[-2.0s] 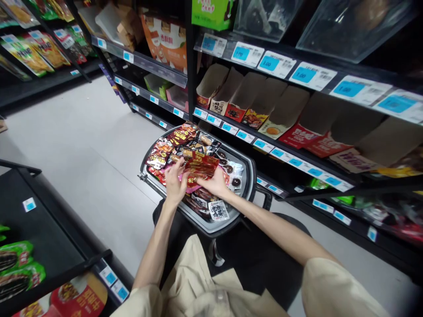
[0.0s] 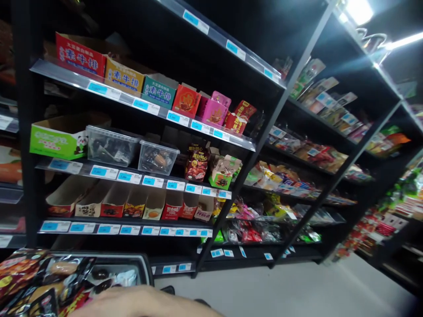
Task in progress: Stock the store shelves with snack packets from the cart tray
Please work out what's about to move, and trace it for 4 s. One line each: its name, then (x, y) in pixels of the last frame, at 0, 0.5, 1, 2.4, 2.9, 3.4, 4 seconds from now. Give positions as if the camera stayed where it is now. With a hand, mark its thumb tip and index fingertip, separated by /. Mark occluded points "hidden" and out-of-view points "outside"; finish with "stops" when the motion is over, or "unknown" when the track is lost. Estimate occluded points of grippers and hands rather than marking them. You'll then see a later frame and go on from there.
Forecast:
stack of red snack packets: hidden hidden outside outside hidden hidden (354, 76)

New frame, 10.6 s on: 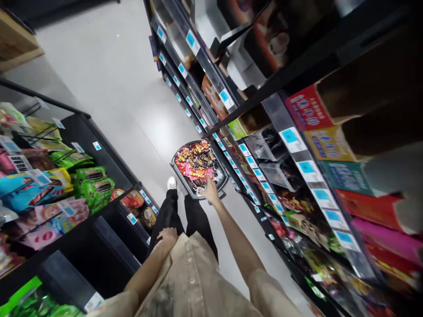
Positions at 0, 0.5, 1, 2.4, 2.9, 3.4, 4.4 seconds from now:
small black packet with brown snack: hidden hidden hidden (232, 226) (269, 278) (269, 287) (297, 302)
right hand: (200, 189)/(206, 175) (193, 169)/(198, 160) (187, 168)/(190, 161) (236, 239)/(242, 228) (287, 288)/(276, 255) (273, 291)/(274, 274) outside/(308, 272)

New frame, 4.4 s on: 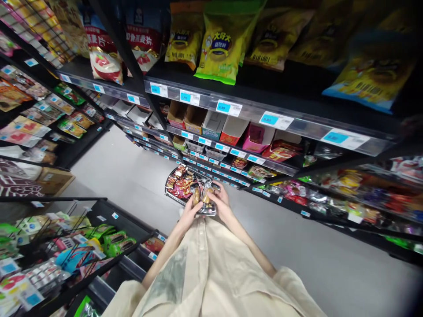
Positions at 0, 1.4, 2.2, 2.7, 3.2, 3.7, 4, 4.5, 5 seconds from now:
small black packet with brown snack: (208, 195) (203, 199) (209, 208) (210, 205) (212, 201) (228, 202) (230, 201) (227, 200) (214, 185)
small black packet with brown snack: (196, 195) (193, 211) (195, 212) (194, 209) (188, 204) (183, 213) (183, 213) (192, 209) (196, 207)
left hand: (203, 201)/(202, 192) (189, 203)/(190, 197) (189, 190)/(196, 193) (201, 213)/(202, 205) (190, 200)/(192, 203) (185, 204)/(183, 209) (182, 207)/(184, 210) (189, 197)/(194, 202) (200, 211)/(199, 207)
right hand: (208, 193)/(213, 182) (204, 198)/(212, 201) (204, 212)/(204, 208) (202, 209)/(204, 202) (207, 206)/(209, 201) (221, 196)/(221, 205) (224, 197)/(226, 206) (221, 194)/(220, 202) (214, 189)/(214, 187)

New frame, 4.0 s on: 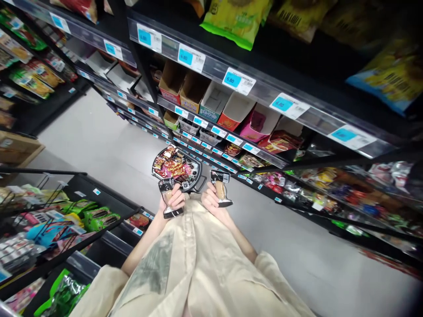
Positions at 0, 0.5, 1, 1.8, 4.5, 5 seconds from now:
small black packet with brown snack: (221, 188) (217, 187) (206, 170) hidden hidden hidden
small black packet with brown snack: (171, 198) (181, 194) (184, 192) (166, 205) hidden hidden
left hand: (170, 192)/(171, 195) (178, 181)/(183, 187) (188, 196)/(188, 192) (165, 204)/(166, 200) unknown
right hand: (215, 184)/(215, 192) (212, 181)/(210, 189) (205, 175)/(205, 172) (213, 136)/(215, 137) unknown

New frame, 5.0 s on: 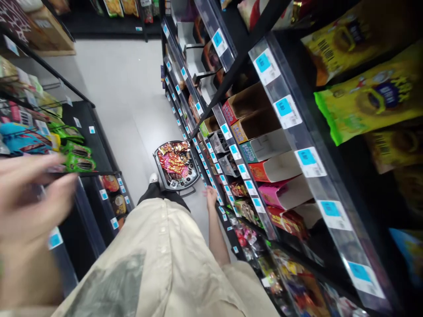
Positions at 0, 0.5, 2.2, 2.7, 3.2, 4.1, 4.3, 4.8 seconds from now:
maroon snack pouch with yellow lettering: hidden hidden (162, 154) (161, 149) (166, 159) (186, 214) (183, 212) (189, 218)
maroon snack pouch with yellow lettering: hidden hidden hidden hidden (164, 157) (186, 207) (183, 203) (175, 200)
right hand: (209, 183)/(207, 184) (194, 199)/(193, 205) unknown

